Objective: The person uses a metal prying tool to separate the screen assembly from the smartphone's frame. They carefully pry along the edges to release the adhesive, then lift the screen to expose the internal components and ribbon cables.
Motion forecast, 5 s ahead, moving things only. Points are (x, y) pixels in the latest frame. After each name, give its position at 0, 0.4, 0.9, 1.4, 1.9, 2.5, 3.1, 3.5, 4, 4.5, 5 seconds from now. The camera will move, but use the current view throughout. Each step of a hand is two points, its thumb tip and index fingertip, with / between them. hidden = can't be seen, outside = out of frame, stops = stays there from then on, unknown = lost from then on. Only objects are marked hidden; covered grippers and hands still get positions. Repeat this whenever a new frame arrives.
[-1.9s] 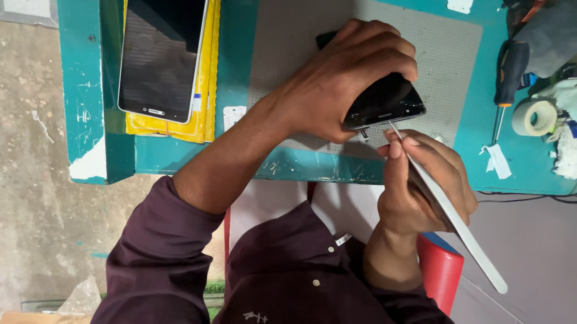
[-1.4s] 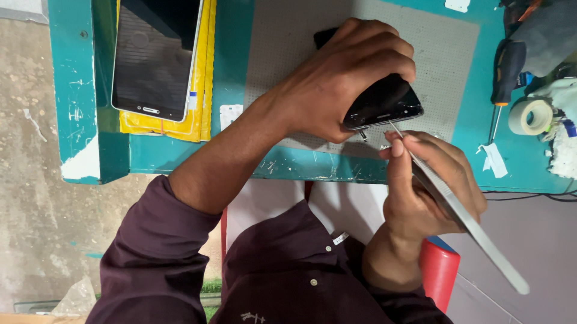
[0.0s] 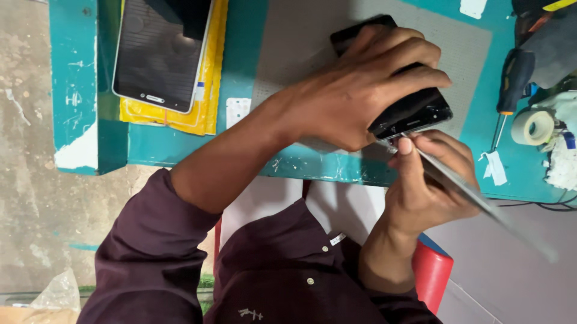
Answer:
metal tweezers: (473, 197) (479, 198) (468, 203) (479, 171) (475, 165) (448, 218) (495, 172) (498, 168) (514, 124) (500, 116) (527, 152)
cracked black phone screen: (402, 101) (392, 106) (392, 100) (392, 110) (388, 117) (402, 100) (394, 97) (387, 95) (379, 105) (372, 119) (369, 120)
black smartphone frame: (402, 103) (392, 109) (392, 103) (391, 113) (388, 120) (402, 103) (393, 99) (386, 98) (379, 107) (372, 121) (368, 122)
left hand: (392, 148)/(439, 88) (385, 113)/(430, 84) (397, 103)/(419, 69) (387, 99)/(413, 74) (388, 125)/(408, 85) (384, 127)/(423, 65) (392, 133)/(414, 35) (383, 133)/(398, 41) (373, 140)/(396, 57) (363, 156)/(410, 77) (369, 165)/(430, 93)
right hand: (403, 138)/(419, 145) (399, 151)/(420, 157) (402, 149)/(419, 150) (401, 147)/(408, 142) (397, 145)/(402, 140) (396, 148)/(410, 154) (441, 120)/(454, 125) (434, 119)/(446, 121) (433, 120)/(437, 114) (431, 137)/(430, 134) (439, 153)/(442, 146)

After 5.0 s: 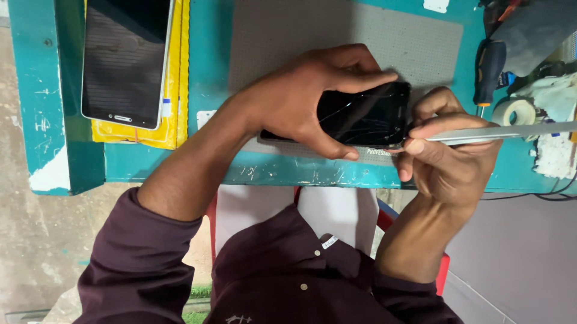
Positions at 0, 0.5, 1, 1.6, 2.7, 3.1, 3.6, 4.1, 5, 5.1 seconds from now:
metal tweezers: (498, 133) (494, 129) (496, 144) (495, 156) (475, 153) (443, 213) (437, 199) (460, 166) (412, 101) (408, 100)
cracked black phone screen: (343, 113) (341, 116) (345, 109) (349, 109) (347, 109) (350, 95) (350, 102) (356, 93) (344, 48) (346, 50)
black smartphone frame: (343, 116) (341, 119) (345, 112) (349, 112) (347, 111) (350, 97) (350, 105) (356, 96) (359, 52) (361, 53)
left hand: (348, 159)/(399, 82) (340, 162)/(391, 83) (359, 162)/(396, 77) (375, 146)/(389, 76) (372, 148)/(391, 77) (382, 140)/(394, 48) (389, 100)/(377, 47) (396, 80)/(377, 47) (371, 4)/(354, 11) (375, 19)/(358, 3)
right hand: (413, 141)/(415, 133) (412, 140)/(415, 126) (418, 135)/(423, 131) (413, 137)/(422, 128) (384, 145)/(405, 117) (366, 146)/(419, 154) (382, 135)/(400, 142) (388, 125)/(402, 128) (387, 117)/(422, 85) (407, 97)/(448, 73)

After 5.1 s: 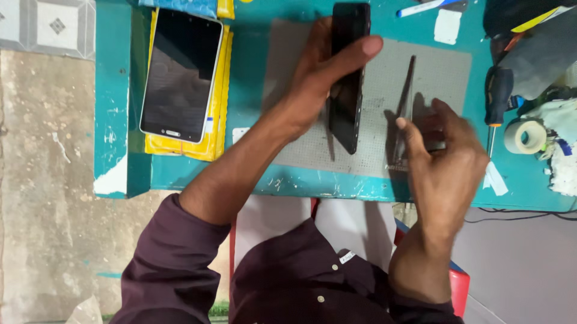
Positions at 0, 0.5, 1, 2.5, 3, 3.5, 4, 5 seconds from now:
metal tweezers: (404, 121) hidden hidden hidden hidden (427, 148) stops
cracked black phone screen: (347, 79) (355, 98) (363, 106) (373, 88) (356, 94) (351, 88) (357, 79) (330, 62)
black smartphone frame: (360, 81) (367, 99) (378, 103) (380, 89) (377, 88) (387, 84) (399, 79) (436, 71)
left hand: (370, 55)/(357, 40) (379, 121)/(373, 34) (377, 142)/(385, 63) (359, 78)/(369, 68) (360, 78)/(360, 39) (360, 70)/(361, 23) (365, 98)/(360, 30) (310, 38)/(352, 73)
right hand: (404, 119)/(437, 98) (350, 150)/(383, 52) (353, 157)/(393, 66) (354, 133)/(407, 57) (375, 120)/(406, 52) (399, 99)/(389, 55) (411, 100)/(401, 57) (484, 70)/(417, 58)

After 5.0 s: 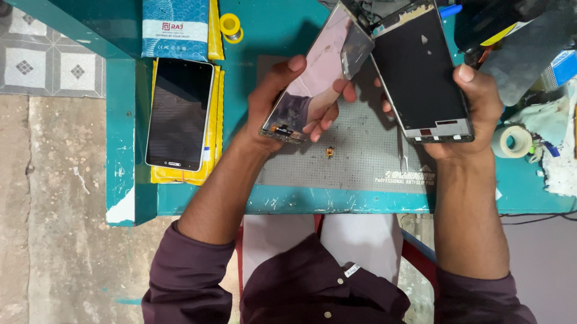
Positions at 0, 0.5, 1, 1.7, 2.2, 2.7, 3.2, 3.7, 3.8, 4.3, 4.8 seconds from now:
cracked black phone screen: (317, 76) (305, 69) (320, 61) (327, 71) (340, 72) (336, 66) (321, 67) (306, 71) (306, 67) (302, 60) (301, 60)
black smartphone frame: (422, 74) (444, 64) (421, 63) (407, 63) (400, 53) (377, 44) (337, 45) (334, 51) (344, 43) (375, 41) (386, 40)
left hand: (295, 58)/(340, 84) (266, 51)/(333, 59) (302, 62)/(333, 33) (319, 83)/(342, 46) (341, 87)/(347, 35) (336, 78)/(343, 25) (325, 95)/(323, 32) (311, 102)/(318, 44) (310, 97)/(318, 41) (290, 78)/(320, 27) (278, 71)/(315, 40)
right hand: (466, 69)/(403, 64) (500, 64)/(437, 47) (479, 60)/(416, 54) (459, 60)/(429, 71) (445, 47)/(413, 45) (399, 66)/(376, 57) (336, 127)/(350, 37) (336, 122)/(364, 34) (342, 121)/(368, 37) (388, 108)/(371, 50) (418, 93)/(365, 51)

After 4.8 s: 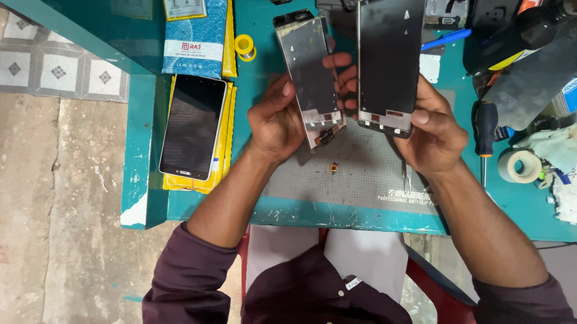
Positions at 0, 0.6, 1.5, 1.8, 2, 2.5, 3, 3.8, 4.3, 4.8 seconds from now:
cracked black phone screen: (310, 79) (336, 85) (355, 87) (360, 88) (363, 88) (356, 88) (358, 89) (364, 92) (362, 84) (366, 92)
black smartphone frame: (389, 65) (396, 55) (380, 80) (388, 79) (393, 78) (389, 80) (392, 82) (388, 93) (370, 85) (368, 94)
left hand: (288, 89)/(324, 61) (355, 118)/(311, 50) (358, 130)/(333, 60) (365, 134)/(336, 60) (370, 137)/(338, 62) (371, 128)/(329, 57) (372, 128)/(328, 58) (375, 138)/(345, 61) (373, 126)/(331, 57) (337, 94)/(334, 76)
right hand: (417, 115)/(370, 73) (407, 121)/(389, 81) (375, 148)/(367, 93) (382, 148)/(369, 89) (388, 149)/(375, 82) (388, 149)/(374, 85) (389, 150)/(374, 87) (370, 155)/(367, 96) (369, 164)/(368, 130) (367, 118)/(364, 107)

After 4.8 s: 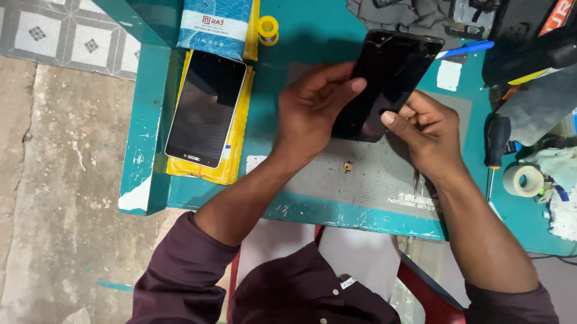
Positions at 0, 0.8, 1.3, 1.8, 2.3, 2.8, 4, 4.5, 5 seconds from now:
cracked black phone screen: (386, 86) (360, 73) (366, 65) (372, 62) (373, 60) (378, 61) (369, 60) (362, 57) (373, 53)
black smartphone frame: (388, 87) (361, 75) (367, 67) (373, 64) (374, 62) (378, 64) (370, 62) (363, 60) (373, 55)
left hand: (359, 84)/(357, 64) (337, 66)/(332, 53) (330, 65)/(336, 41) (337, 72)/(339, 42) (344, 84)/(334, 46) (347, 81)/(342, 42) (346, 77)/(350, 56) (340, 73)/(344, 57) (349, 78)/(348, 49)
right hand: (382, 113)/(378, 101) (366, 140)/(397, 57) (370, 132)/(399, 60) (372, 125)/(407, 61) (371, 126)/(408, 58) (384, 111)/(387, 84) (395, 102)/(390, 101) (389, 107)/(387, 77) (383, 106)/(383, 86)

